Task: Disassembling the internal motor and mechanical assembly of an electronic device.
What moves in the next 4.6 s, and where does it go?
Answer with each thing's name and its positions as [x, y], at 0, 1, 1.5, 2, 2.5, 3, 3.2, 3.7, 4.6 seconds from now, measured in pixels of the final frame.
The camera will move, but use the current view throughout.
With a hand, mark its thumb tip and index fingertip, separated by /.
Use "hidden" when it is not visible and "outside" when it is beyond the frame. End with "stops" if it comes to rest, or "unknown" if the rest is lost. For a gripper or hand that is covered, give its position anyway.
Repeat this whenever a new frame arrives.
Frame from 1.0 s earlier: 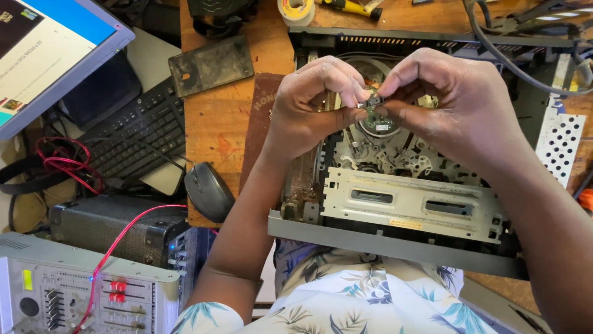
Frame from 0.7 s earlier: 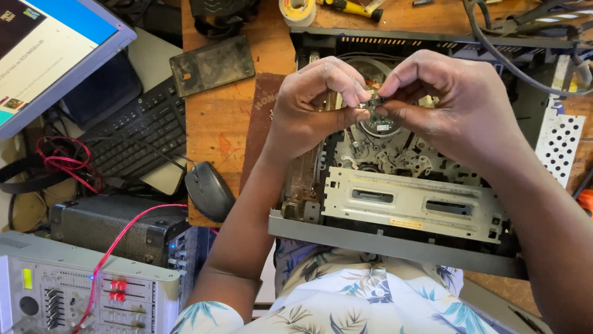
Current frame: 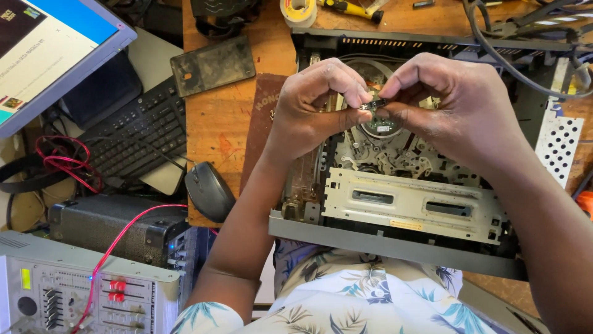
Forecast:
left hand: [373, 116]/[356, 107] [350, 109]/[357, 114] [388, 152]/[390, 87] [406, 151]/[397, 87] [380, 134]/[402, 96] [346, 101]/[368, 93] [340, 98]/[354, 92] [296, 48]/[299, 36] [326, 71]/[336, 64]
right hand: [378, 115]/[382, 99] [462, 62]/[460, 58] [462, 65]/[456, 64] [438, 96]/[413, 79] [446, 113]/[410, 104] [454, 106]/[415, 98] [442, 110]/[412, 99] [377, 150]/[376, 91] [372, 141]/[379, 83]

